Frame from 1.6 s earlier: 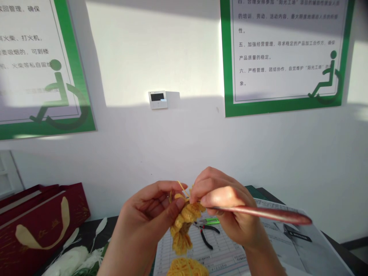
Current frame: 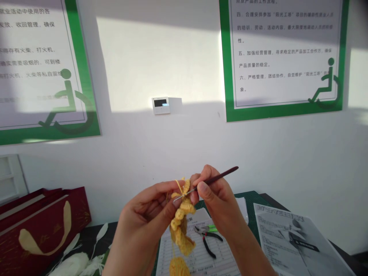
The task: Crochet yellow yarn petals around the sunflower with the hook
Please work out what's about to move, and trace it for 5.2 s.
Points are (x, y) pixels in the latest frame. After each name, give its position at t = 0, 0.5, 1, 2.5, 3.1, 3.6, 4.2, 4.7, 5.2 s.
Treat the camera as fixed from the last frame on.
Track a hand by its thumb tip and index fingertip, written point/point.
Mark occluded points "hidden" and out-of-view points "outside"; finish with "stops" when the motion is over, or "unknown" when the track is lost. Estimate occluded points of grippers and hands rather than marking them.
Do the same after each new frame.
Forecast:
crochet hook with dark red handle: (209, 182) (228, 192) (228, 203) (223, 194) (218, 187) (217, 189) (226, 179) (227, 173) (220, 179)
yellow crocheted sunflower: (182, 219) (190, 234) (181, 215) (177, 214) (188, 226) (171, 205) (190, 210) (200, 210) (198, 201)
left hand: (190, 196)/(181, 186) (193, 203)/(185, 186) (171, 186)/(178, 178) (193, 199)/(182, 181) (201, 221)/(196, 205) (193, 190)/(168, 164) (202, 193)/(176, 163) (195, 193)/(184, 162) (208, 200)/(182, 160)
right hand: (199, 185)/(200, 189) (203, 203)/(203, 198) (198, 200)/(198, 196) (210, 198)/(208, 196) (221, 181)/(217, 196) (196, 189)/(196, 193) (213, 178)/(211, 185) (218, 175)/(215, 180) (203, 185)/(208, 182)

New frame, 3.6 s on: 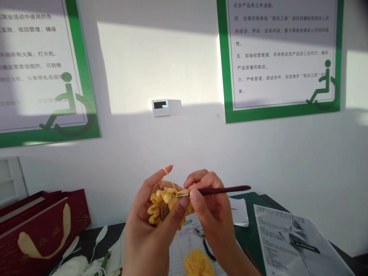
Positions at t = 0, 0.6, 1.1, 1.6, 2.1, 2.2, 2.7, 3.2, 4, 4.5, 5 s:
crochet hook with dark red handle: (215, 191) (224, 180) (225, 175) (218, 181) (215, 180) (214, 179) (210, 180) (220, 185) (216, 193) (218, 189) (233, 202)
yellow crocheted sunflower: (170, 207) (188, 212) (198, 212) (196, 203) (198, 222) (197, 223) (195, 217) (200, 218) (198, 222) (195, 219) (193, 214)
left hand: (191, 191)/(167, 166) (200, 194)/(175, 165) (193, 195)/(182, 164) (206, 201)/(180, 162) (194, 199)/(179, 164) (194, 201)/(179, 165) (193, 197)/(177, 166) (195, 199)/(178, 166) (202, 226)/(188, 177) (190, 201)/(182, 171) (193, 198)/(179, 170)
right hand: (194, 191)/(194, 195) (211, 180)/(209, 186) (216, 177)/(213, 182) (201, 187)/(207, 184) (200, 192)/(200, 189) (200, 191)/(200, 189) (202, 183)/(201, 186) (211, 187)/(211, 188) (200, 208)/(199, 210) (199, 198)/(198, 201) (208, 199)/(207, 198)

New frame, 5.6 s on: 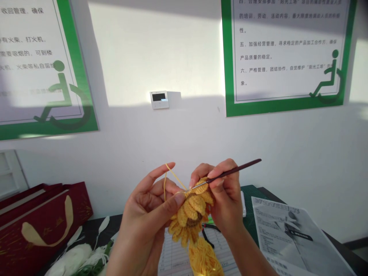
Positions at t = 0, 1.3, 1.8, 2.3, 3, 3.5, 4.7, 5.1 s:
crochet hook with dark red handle: (224, 175) (249, 202) (239, 181) (245, 187) (250, 199) (253, 204) (248, 218) (259, 210)
yellow crocheted sunflower: (190, 212) (191, 214) (194, 214) (193, 215) (191, 214) (189, 216) stops
right hand: (217, 177)/(216, 180) (212, 196)/(208, 198) (217, 187)/(215, 186) (214, 191)/(211, 194) (212, 199)/(208, 202) (215, 202)/(210, 207) (209, 206)/(203, 216) (215, 204)/(211, 208)

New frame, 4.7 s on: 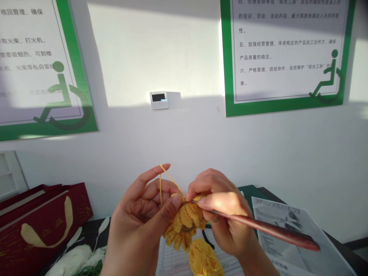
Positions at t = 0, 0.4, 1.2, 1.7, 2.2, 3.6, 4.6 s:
crochet hook with dark red handle: (247, 221) (258, 213) (253, 221) (247, 243) (243, 235) (220, 177) (225, 200)
yellow crocheted sunflower: (185, 222) (187, 221) (186, 224) (183, 222) (185, 214) (186, 207) (188, 207)
left hand: (184, 193)/(167, 167) (184, 194)/(168, 168) (185, 191)/(168, 166) (183, 191)/(166, 169) (183, 194)/(163, 167) (180, 187)/(166, 166) (185, 193)/(169, 162)
right hand: (208, 208)/(202, 218) (214, 206)/(209, 211) (209, 207)/(202, 218) (197, 207)/(193, 223) (199, 203)/(195, 209) (208, 170)/(210, 183) (206, 196)/(206, 199)

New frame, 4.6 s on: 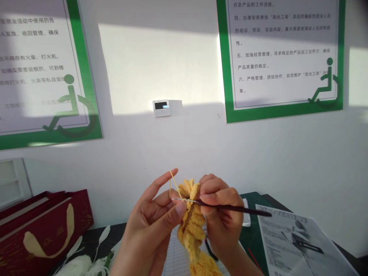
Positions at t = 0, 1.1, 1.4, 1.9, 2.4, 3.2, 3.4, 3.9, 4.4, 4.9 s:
crochet hook with dark red handle: (224, 207) (212, 191) (216, 191) (237, 221) (219, 186) (258, 234) (231, 265) (247, 236) (226, 241) (213, 183)
yellow crocheted sunflower: (190, 215) (192, 222) (192, 232) (200, 226) (197, 220) (194, 224) (189, 221) (192, 212) (185, 198) (186, 218)
left hand: (187, 200)/(171, 170) (184, 205)/(163, 167) (184, 207)/(169, 172) (194, 204)/(181, 177) (192, 205)/(172, 174) (188, 203)/(170, 178) (185, 202)/(170, 184) (190, 201)/(166, 175) (188, 195)/(166, 173) (186, 196)/(175, 180)
right hand: (207, 204)/(207, 206) (198, 196)/(198, 196) (202, 196)/(201, 198) (208, 205)/(208, 212) (217, 188)/(215, 192) (210, 214)/(207, 227) (203, 210)/(195, 226) (210, 213)/(203, 220) (202, 213)/(197, 214) (213, 176)/(213, 190)

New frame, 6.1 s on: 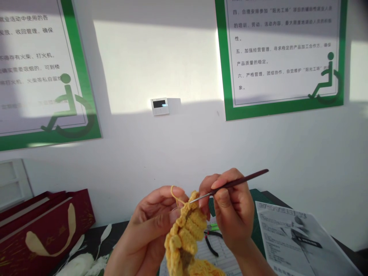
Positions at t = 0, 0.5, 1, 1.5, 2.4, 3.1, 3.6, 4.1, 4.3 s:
crochet hook with dark red handle: (229, 186) (232, 186) (206, 181) (205, 187) (214, 185) (216, 180) (240, 199) (227, 238) (218, 207)
yellow crocheted sunflower: (185, 236) (183, 238) (178, 230) (174, 227) (194, 215) (191, 224) (190, 222) (188, 211) (187, 209)
left hand: (183, 207)/(180, 195) (182, 208)/(178, 196) (185, 201)/(178, 192) (177, 201)/(161, 173) (186, 199)/(173, 174) (183, 200)/(175, 182) (184, 197)/(175, 181) (189, 198)/(173, 180) (184, 194)/(172, 175)
right hand: (220, 187)/(218, 191) (220, 186)/(217, 191) (199, 173)/(202, 190) (190, 184)/(197, 192) (198, 186)/(199, 190) (210, 182)/(208, 185) (208, 197)/(204, 202) (195, 204)/(192, 204) (195, 201)/(199, 204)

